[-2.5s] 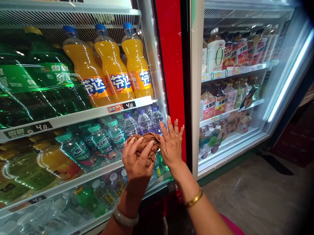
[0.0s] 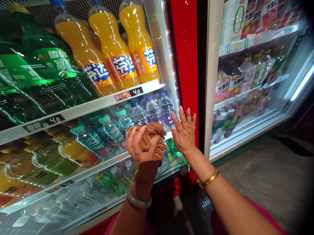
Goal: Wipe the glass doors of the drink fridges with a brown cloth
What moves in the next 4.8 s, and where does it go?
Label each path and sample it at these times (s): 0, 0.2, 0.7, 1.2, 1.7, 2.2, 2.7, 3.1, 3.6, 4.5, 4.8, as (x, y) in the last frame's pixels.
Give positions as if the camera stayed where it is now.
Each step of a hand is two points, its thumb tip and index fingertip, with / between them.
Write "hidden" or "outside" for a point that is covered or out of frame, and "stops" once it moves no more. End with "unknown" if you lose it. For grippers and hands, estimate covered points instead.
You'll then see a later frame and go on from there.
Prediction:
brown cloth: (153, 140) (168, 149) (164, 147) (156, 144) (145, 144) (151, 149) (146, 148) (146, 145) (127, 147) (120, 147) (146, 150)
left hand: (159, 141)/(161, 140) (169, 147)/(173, 147) (170, 148)/(172, 149) (165, 143)/(165, 140) (153, 147)/(153, 146) (156, 152)/(157, 150) (151, 151)/(151, 150) (150, 146)/(150, 145) (136, 148)/(134, 144) (129, 149)/(129, 146) (145, 153)/(146, 150)
right hand: (173, 128)/(174, 115) (173, 128)/(174, 115) (172, 130)/(173, 116) (172, 131)/(172, 117) (171, 132)/(172, 117) (171, 132)/(172, 116) (171, 133)/(172, 116) (167, 134)/(172, 117) (156, 143)/(152, 130) (155, 143)/(151, 131) (154, 142)/(153, 128)

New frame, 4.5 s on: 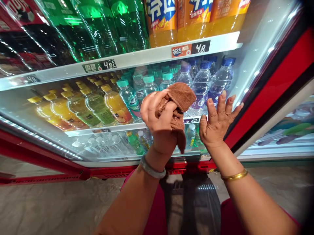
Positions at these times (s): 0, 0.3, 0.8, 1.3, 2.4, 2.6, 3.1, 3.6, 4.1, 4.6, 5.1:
brown cloth: (176, 107) (200, 120) (181, 113) (178, 113) (197, 123) (197, 122) (192, 122) (182, 119) (189, 125) (181, 118) (193, 129)
left hand: (186, 112)/(187, 108) (197, 123)/(201, 121) (187, 117)/(188, 114) (186, 118)/(187, 116) (196, 123)/(198, 123) (197, 124)/(196, 121) (192, 124)/(192, 123) (187, 121)/(186, 122) (193, 129)/(192, 128) (187, 124)/(186, 123) (195, 132)/(197, 132)

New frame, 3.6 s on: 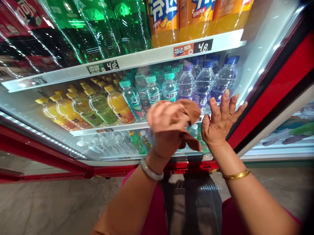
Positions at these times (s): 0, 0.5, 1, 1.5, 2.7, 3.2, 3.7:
brown cloth: (184, 118) (191, 124) (183, 117) (195, 128) (171, 112) (189, 93) (181, 90)
left hand: (189, 120)/(188, 121) (195, 128)/(195, 127) (189, 124)/(188, 122) (197, 131)/(199, 131) (146, 136)/(137, 114) (139, 127)/(122, 107) (142, 129)/(133, 110)
right hand: (204, 116)/(211, 99) (205, 117)/(211, 100) (205, 116)/(212, 99) (206, 115)/(212, 98) (161, 115)/(164, 105) (177, 106)/(184, 91) (172, 104)/(176, 91)

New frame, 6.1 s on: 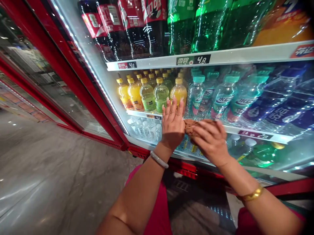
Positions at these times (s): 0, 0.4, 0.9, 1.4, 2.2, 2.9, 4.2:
brown cloth: (197, 129) (195, 128) (181, 128) (170, 123) (156, 109) (147, 109) (132, 100)
left hand: (179, 117)/(182, 100) (186, 120)/(187, 105) (174, 122)/(173, 107) (160, 128)/(161, 109) (149, 113)/(149, 97) (139, 106)/(138, 91) (124, 106)/(124, 94)
right hand: (194, 136)/(194, 136) (193, 135)/(194, 135) (182, 135)/(181, 136) (167, 131)/(162, 125) (157, 120)/(153, 115) (149, 120)/(136, 113) (132, 107)/(124, 103)

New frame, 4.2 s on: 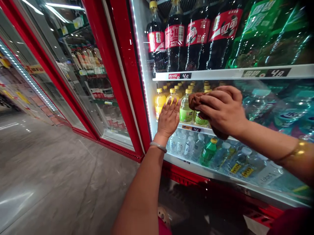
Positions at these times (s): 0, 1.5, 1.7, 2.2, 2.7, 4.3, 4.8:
brown cloth: (206, 106) (179, 124) (172, 121) (195, 129) (228, 127) outside outside
left hand: (177, 114)/(180, 101) (162, 124)/(158, 113) (167, 126)/(164, 115) (182, 132)/(181, 120) (199, 136)/(200, 122) (266, 148)/(285, 129) (266, 146)/(282, 127)
right hand: (202, 114)/(194, 109) (176, 132)/(172, 131) (173, 130)/(168, 129) (197, 139)/(195, 139) (231, 134)/(221, 128) (298, 145)/(309, 135) outside

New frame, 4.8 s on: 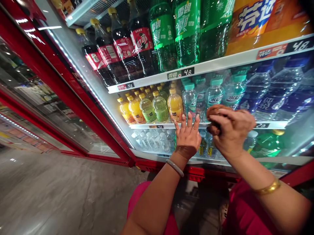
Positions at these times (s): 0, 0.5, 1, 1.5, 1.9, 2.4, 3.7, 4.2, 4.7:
brown cloth: (218, 117) (238, 118) (262, 119) (271, 114) (260, 115) (257, 118) (284, 110) (301, 109) outside
left hand: (196, 133)/(197, 117) (199, 133)/(199, 117) (206, 135)/(209, 119) (215, 139)/(222, 124) (240, 140)/(243, 122) (255, 122)/(251, 119) (239, 128)/(236, 104) (240, 132)/(232, 108) (236, 132)/(228, 108)

